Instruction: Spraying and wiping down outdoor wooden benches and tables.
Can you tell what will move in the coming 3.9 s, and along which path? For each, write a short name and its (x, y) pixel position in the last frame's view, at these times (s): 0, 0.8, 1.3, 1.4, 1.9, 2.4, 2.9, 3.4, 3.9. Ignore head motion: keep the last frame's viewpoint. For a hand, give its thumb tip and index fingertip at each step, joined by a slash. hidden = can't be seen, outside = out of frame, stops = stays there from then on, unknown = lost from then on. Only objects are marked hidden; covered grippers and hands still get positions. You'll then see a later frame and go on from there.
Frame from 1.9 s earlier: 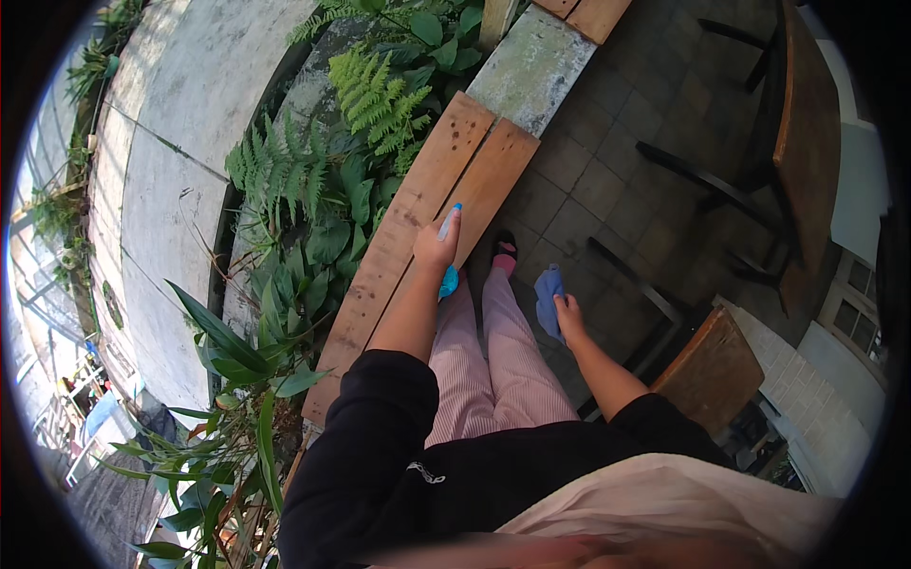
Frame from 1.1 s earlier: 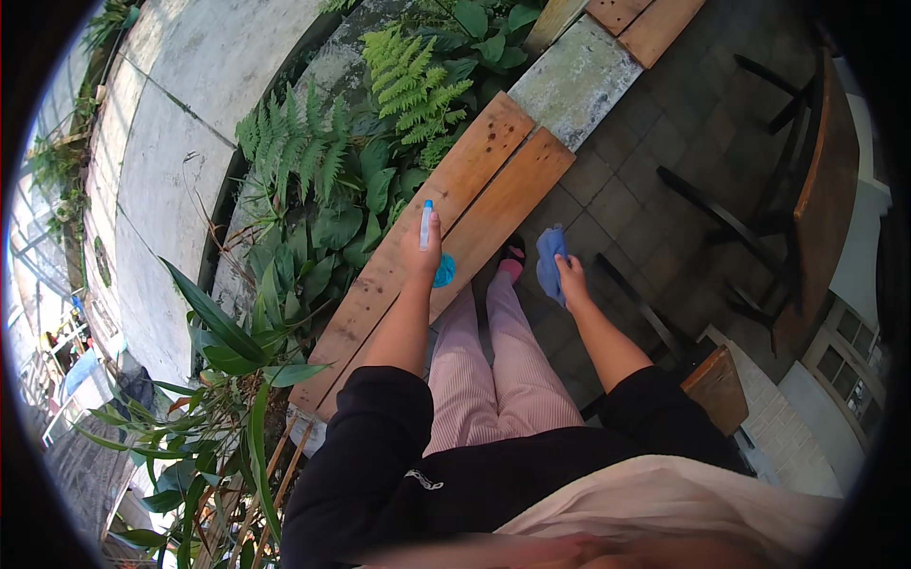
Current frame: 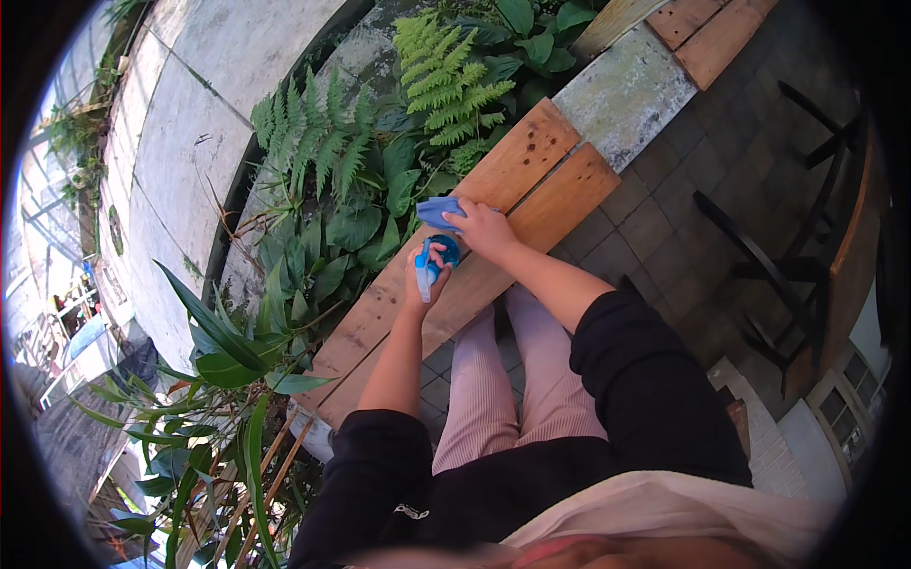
blue spray bottle: (437, 257) (430, 256) (435, 255) (439, 257) (429, 318) (425, 348) (416, 361) (405, 361) (361, 316)
blue cleaning cloth: (440, 212) (543, 190) (465, 277) (470, 277) (475, 271) (513, 294) (561, 264) (513, 237) (539, 230)
left hand: (450, 267)/(439, 266) (448, 266)/(434, 264) (453, 262)/(439, 253) (464, 269)/(445, 245) (424, 293)/(428, 284) (425, 311)/(431, 319) (416, 320)/(422, 329) (407, 330)/(412, 332) (363, 308)/(350, 288)
right hand: (469, 221)/(455, 205) (568, 204)/(554, 191) (482, 299)/(472, 282) (486, 296)/(475, 280) (493, 291)/(485, 270) (507, 312)/(522, 296) (550, 269)/(570, 260) (508, 257)/(520, 243) (532, 253)/(535, 240)

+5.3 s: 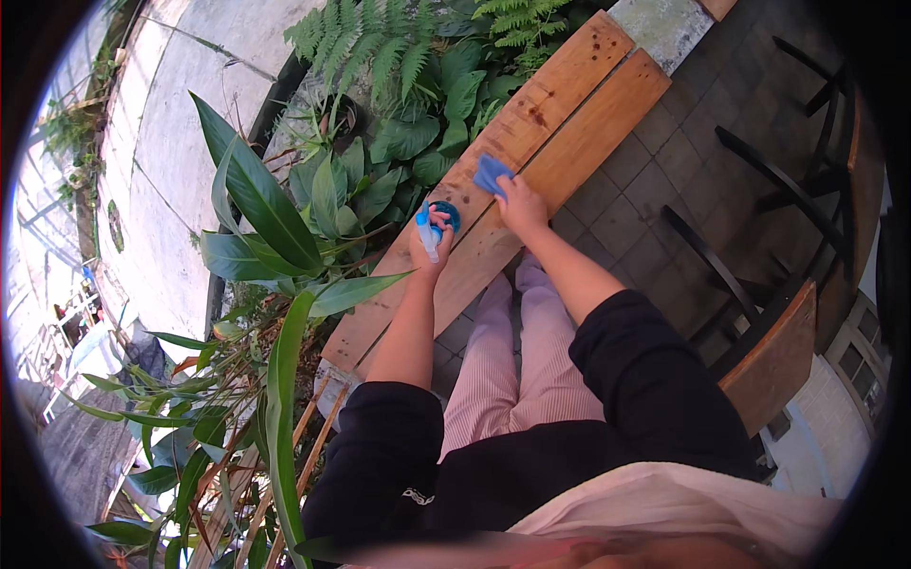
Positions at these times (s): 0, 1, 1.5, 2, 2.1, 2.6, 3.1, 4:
blue spray bottle: (438, 223) (443, 299) (436, 312) (448, 340) (450, 341) (407, 288) (395, 291) (401, 295)
blue cleaning cloth: (492, 175) (562, 297) (562, 281) (558, 298) (554, 294) (541, 172) (500, 213) (465, 156)
left hand: (454, 228)/(444, 225) (442, 249)/(447, 263) (434, 272)/(437, 280) (465, 298)/(461, 312) (461, 299)/(458, 313) (400, 281)/(382, 264) (406, 299)/(395, 287) (416, 305)/(405, 301)
right hand: (499, 198)/(503, 187) (560, 298)/(571, 294) (559, 282)/(570, 278) (556, 298)/(567, 294) (552, 296)/(563, 292) (534, 190)/(547, 179) (521, 226)/(513, 212) (480, 178)/(469, 163)

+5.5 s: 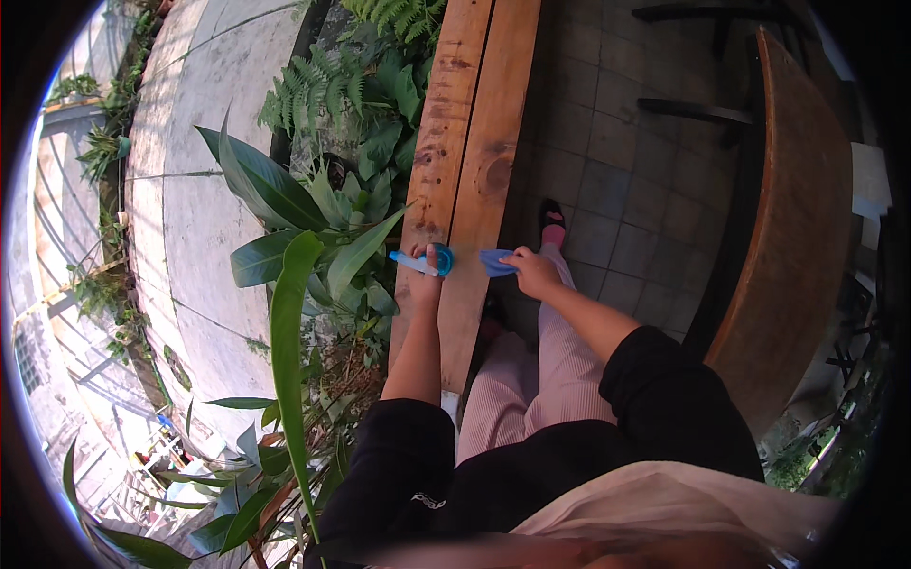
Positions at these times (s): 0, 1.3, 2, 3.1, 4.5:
blue spray bottle: (433, 262) (459, 363) (458, 373) (418, 354) (476, 391)
blue cleaning cloth: (497, 262) (535, 319) (511, 252) (421, 323) (526, 325)
left hand: (433, 247)/(428, 248) (432, 327)/(450, 330) (446, 339)/(458, 342) (429, 358)/(422, 353) (444, 373)/(455, 370)
right hand: (523, 273)/(505, 262) (545, 335)/(543, 313) (517, 259)/(512, 238) (443, 316)/(426, 317) (537, 334)/(531, 317)

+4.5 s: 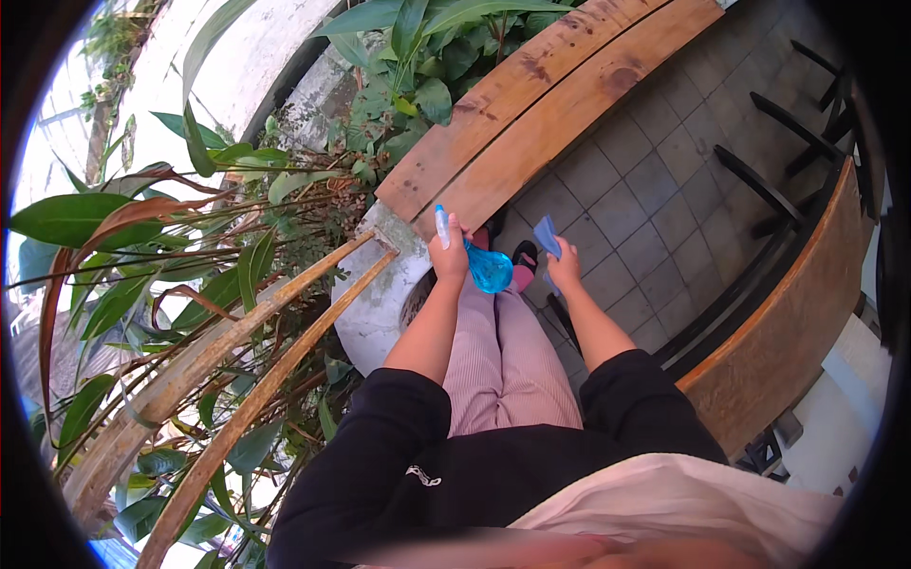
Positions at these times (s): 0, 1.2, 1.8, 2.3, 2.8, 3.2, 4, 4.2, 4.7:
blue spray bottle: (477, 260) (448, 298) (436, 306) (424, 315) (425, 317) (437, 328) (508, 218) (563, 167) (673, 220)
blue cleaning cloth: (548, 238) (439, 223) (461, 190) (507, 109) (463, 121) (484, 223) (696, 354) (698, 356) (677, 374)
left hand: (458, 216)/(466, 226) (448, 271)/(450, 273) (427, 279)/(434, 279) (416, 287)/(423, 286) (413, 290)/(420, 289) (436, 295)/(439, 294) (530, 173)/(515, 163) (599, 130)/(575, 118) (715, 228)/(706, 198)
right hand: (553, 253)/(558, 233) (459, 242)/(449, 224) (475, 215)/(464, 198) (503, 135)/(501, 117) (474, 143)/(461, 132) (497, 233)/(501, 227) (671, 377)/(697, 362) (671, 371)/(697, 363) (647, 389)/(673, 380)

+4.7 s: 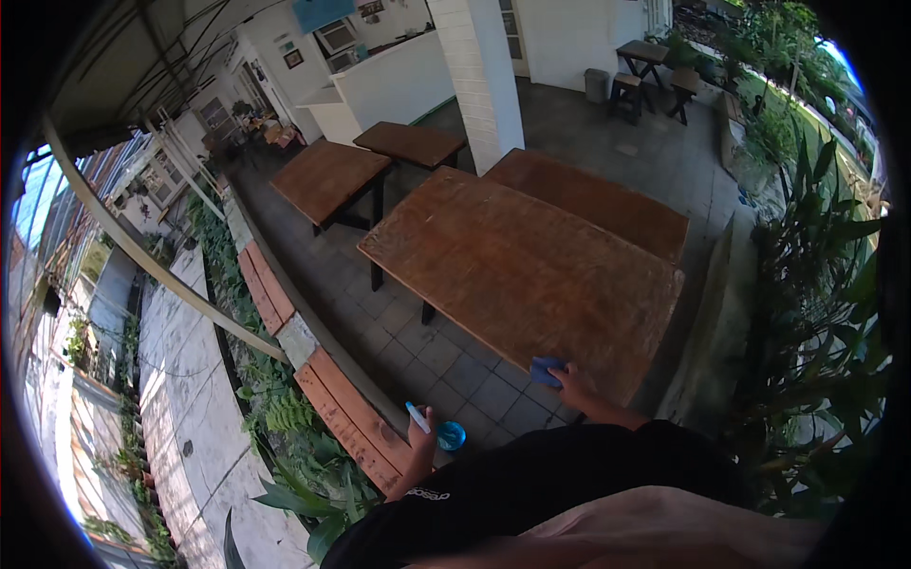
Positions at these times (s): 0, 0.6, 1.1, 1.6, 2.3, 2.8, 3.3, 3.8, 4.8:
blue spray bottle: (441, 431) (567, 337) (597, 312) (636, 248) (695, 195) (665, 169) (682, 128) (653, 123) (642, 79)
blue cleaning cloth: (547, 371) (676, 399) (709, 369) (738, 290) (749, 225) (743, 213) (726, 167) (711, 135) (697, 98)
left hand: (435, 409)/(426, 409) (566, 308)/(550, 305) (595, 291)/(575, 286) (632, 229)/(618, 226) (692, 179)/(684, 179) (670, 157)/(659, 157) (680, 117)/(674, 119) (650, 113)/(640, 114) (638, 72)/(632, 75)
right hand: (564, 389)/(553, 370) (687, 415)/(682, 401) (717, 377)/(713, 370) (742, 292)/(738, 292) (753, 224)/(747, 223) (740, 204)/(743, 218) (747, 190)/(753, 201) (712, 133)/(716, 141) (695, 92)/(700, 100)

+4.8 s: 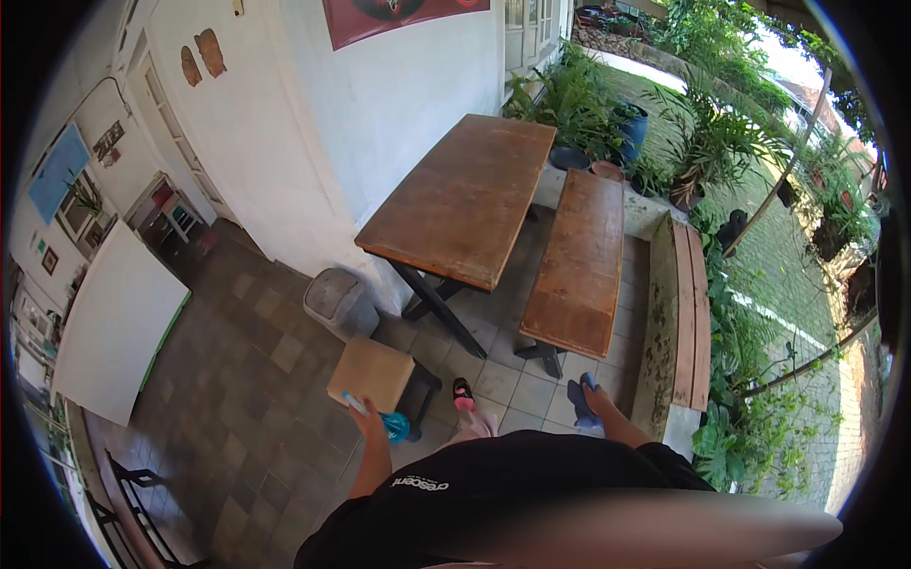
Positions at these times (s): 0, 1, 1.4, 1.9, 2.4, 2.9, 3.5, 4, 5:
blue spray bottle: (382, 420) (418, 253) (437, 250) (432, 256) (460, 204) (474, 162) (486, 150) (489, 147) (480, 161)
blue cleaning cloth: (584, 400) (515, 208) (506, 219) (506, 220) (510, 184) (526, 162) (525, 165) (524, 135) (467, 129)
left hand: (367, 396)/(355, 396) (415, 236)/(399, 236) (437, 241)/(426, 237) (433, 249)/(423, 243) (452, 188)/(452, 196) (470, 143)/(472, 157) (479, 132)/(484, 146) (474, 129)/(478, 142) (488, 158)/(471, 160)
right hand: (583, 385)/(594, 392) (515, 223)/(525, 209) (511, 236)/(510, 210) (512, 234)/(511, 212) (526, 186)/(518, 180) (529, 168)/(533, 158) (529, 172)/(532, 162) (532, 142)/(526, 133) (474, 131)/(467, 129)

